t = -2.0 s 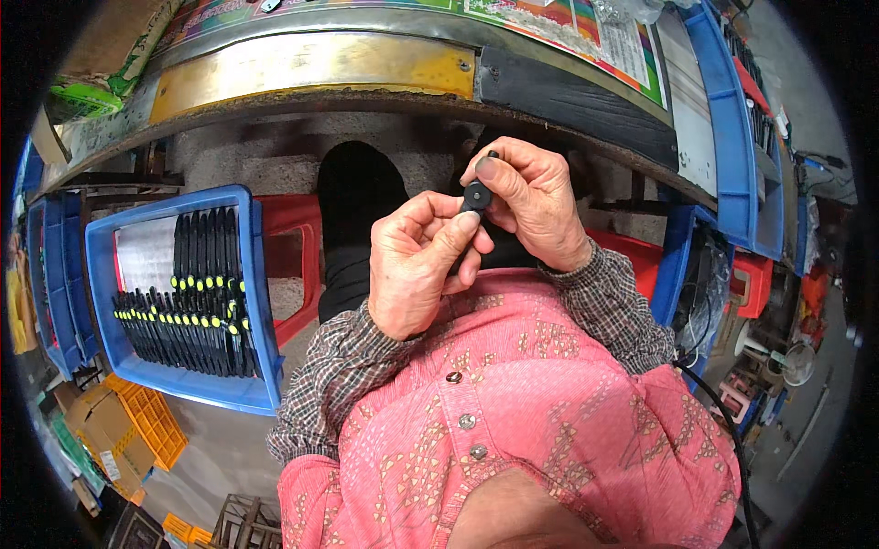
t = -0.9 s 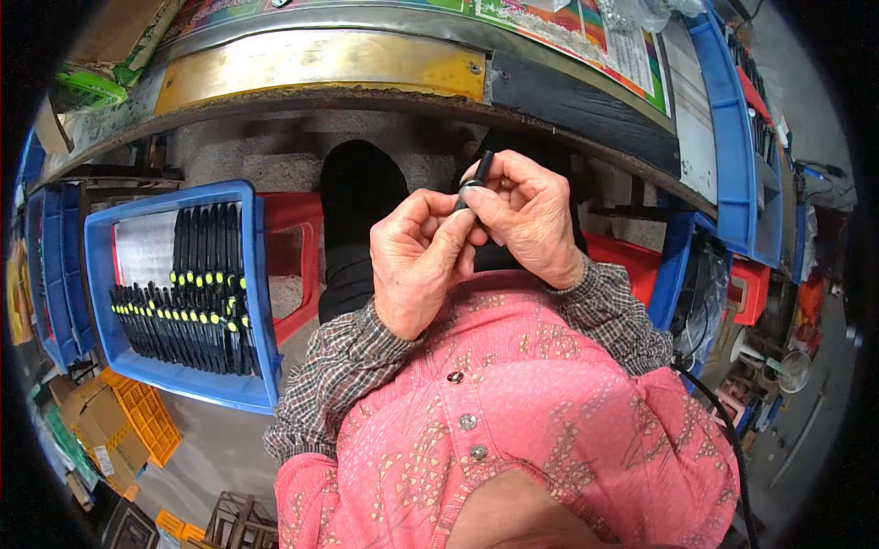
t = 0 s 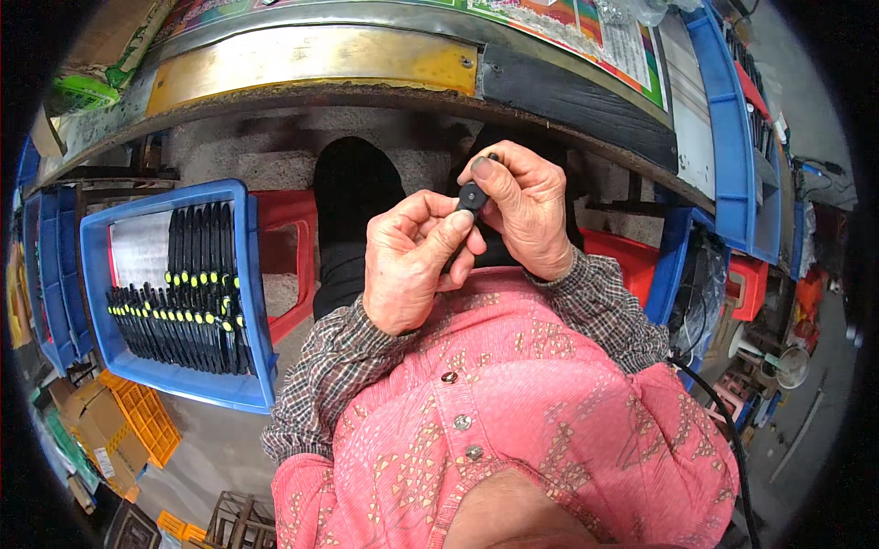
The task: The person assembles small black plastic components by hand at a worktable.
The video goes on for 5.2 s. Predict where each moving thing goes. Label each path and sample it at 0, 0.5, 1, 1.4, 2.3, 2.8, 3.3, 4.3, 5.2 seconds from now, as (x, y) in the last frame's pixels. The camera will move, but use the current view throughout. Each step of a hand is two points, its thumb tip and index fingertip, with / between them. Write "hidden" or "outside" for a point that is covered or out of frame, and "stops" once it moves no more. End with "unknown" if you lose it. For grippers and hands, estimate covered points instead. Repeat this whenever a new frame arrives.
black plastic handle with round hinge: (471, 200) (465, 195) (461, 196) (455, 192) (457, 192) (463, 199) stops
right hand: (473, 166)/(472, 183) (473, 186)/(469, 186) (466, 190)/(463, 188) (461, 187)/(465, 193) (462, 185)/(467, 191) (467, 179)/(461, 176) (477, 166)/(469, 182) (463, 190)/(458, 182) (467, 182)/(463, 179)

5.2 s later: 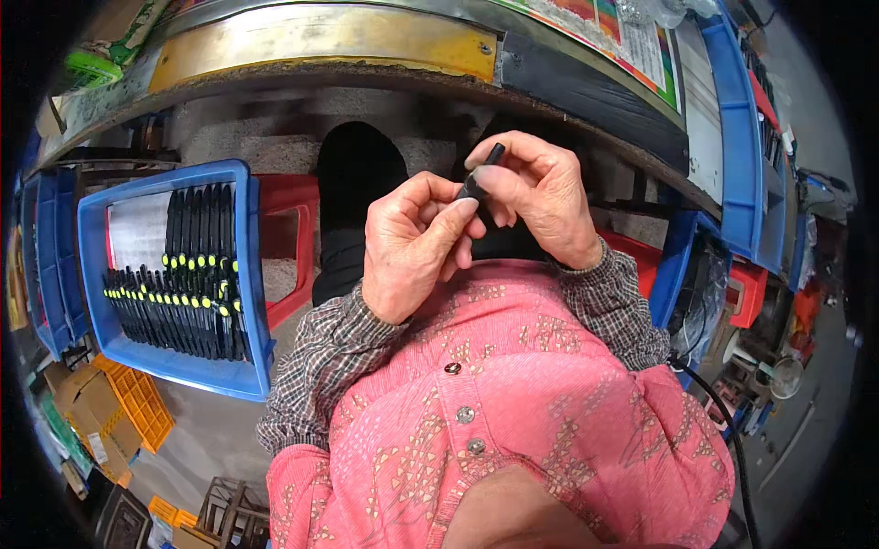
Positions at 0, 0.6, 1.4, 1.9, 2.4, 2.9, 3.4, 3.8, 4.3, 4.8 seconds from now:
black plastic handle with round hinge: (472, 188) (484, 188) (490, 174) (475, 170) (466, 169) (470, 172) (480, 174) (496, 142) (489, 159) (485, 165)
small black knob with yellow-green center: hidden hidden hidden hidden hidden hidden outside (622, 66) (509, 162) (502, 171)
left hand: (469, 205)/(471, 205) (472, 211)/(467, 181) (464, 205)/(477, 178) (455, 198)/(463, 166) (451, 194)/(458, 167) (456, 194)/(460, 169) (466, 197)/(470, 169) (479, 172)/(484, 140) (474, 188)/(474, 154) (472, 194)/(472, 163)
right hand: (479, 171)/(474, 168) (493, 161)/(489, 165) (551, 136)/(539, 116) outside outside outside outside (633, 69)/(623, 44) (507, 176)/(525, 148) (500, 192)/(513, 155)

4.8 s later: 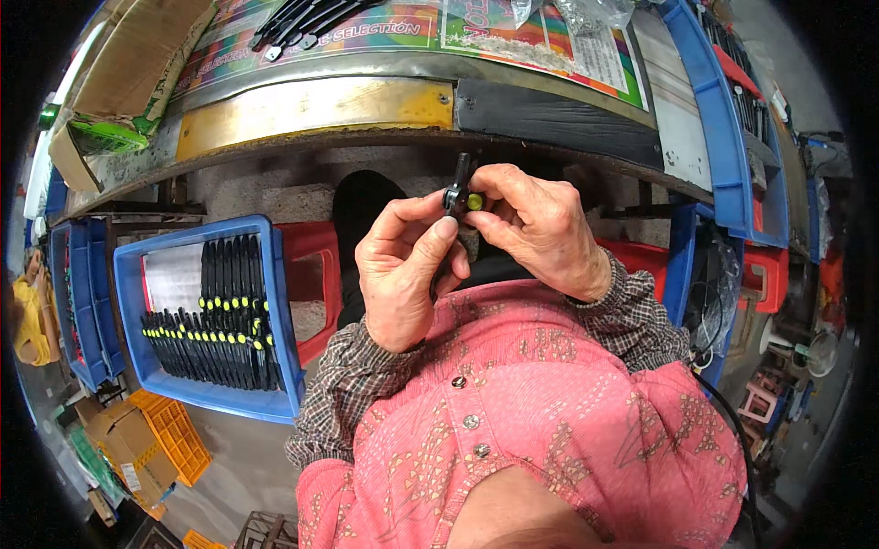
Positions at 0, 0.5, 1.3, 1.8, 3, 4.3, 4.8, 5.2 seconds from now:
black plastic handle with round hinge: (456, 199) (456, 200) (468, 192) (473, 191) (476, 191) (480, 193) stops
small black knob with yellow-green center: (475, 202) (490, 198) (489, 198) (491, 194) (489, 193) (492, 192) (492, 198) (492, 199)
left hand: (448, 225)/(446, 199) (450, 224)/(450, 202) (464, 220)/(462, 196) (469, 221)/(465, 191) (470, 219)/(468, 190) stops
right hand: (477, 220)/(481, 186) (485, 217)/(492, 180) (482, 217)/(487, 181) (483, 212)/(489, 179) (485, 210)/(491, 178) (489, 200)/(493, 192) (489, 193)/(491, 202) (490, 190)/(492, 206)

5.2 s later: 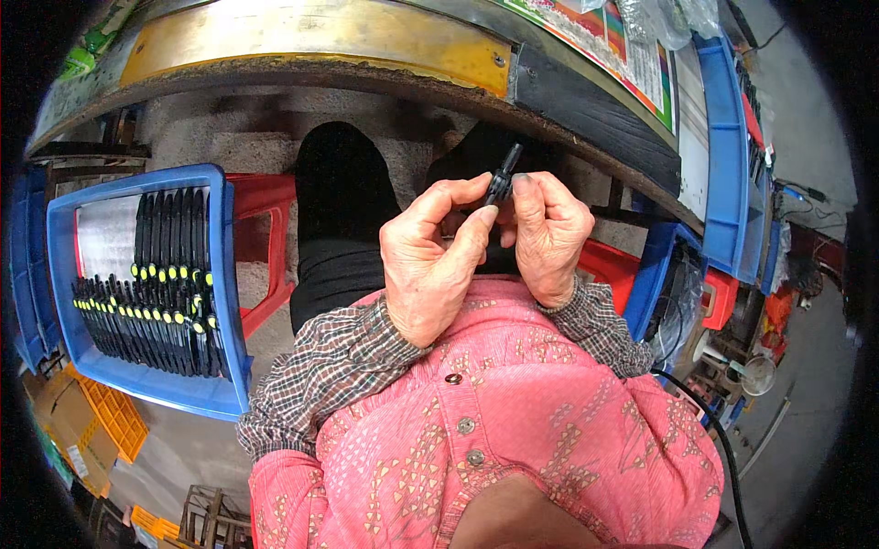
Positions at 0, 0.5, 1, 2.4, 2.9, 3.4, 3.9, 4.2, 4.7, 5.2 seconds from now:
right hand: (512, 179)/(506, 195) (500, 186)/(505, 201) (515, 172)/(512, 201) (502, 192)/(507, 144) (497, 209)/(506, 154) (486, 206)/(515, 199) (493, 202)/(512, 189) (484, 193)/(506, 197) (483, 199)/(508, 194) (480, 197)/(501, 189)

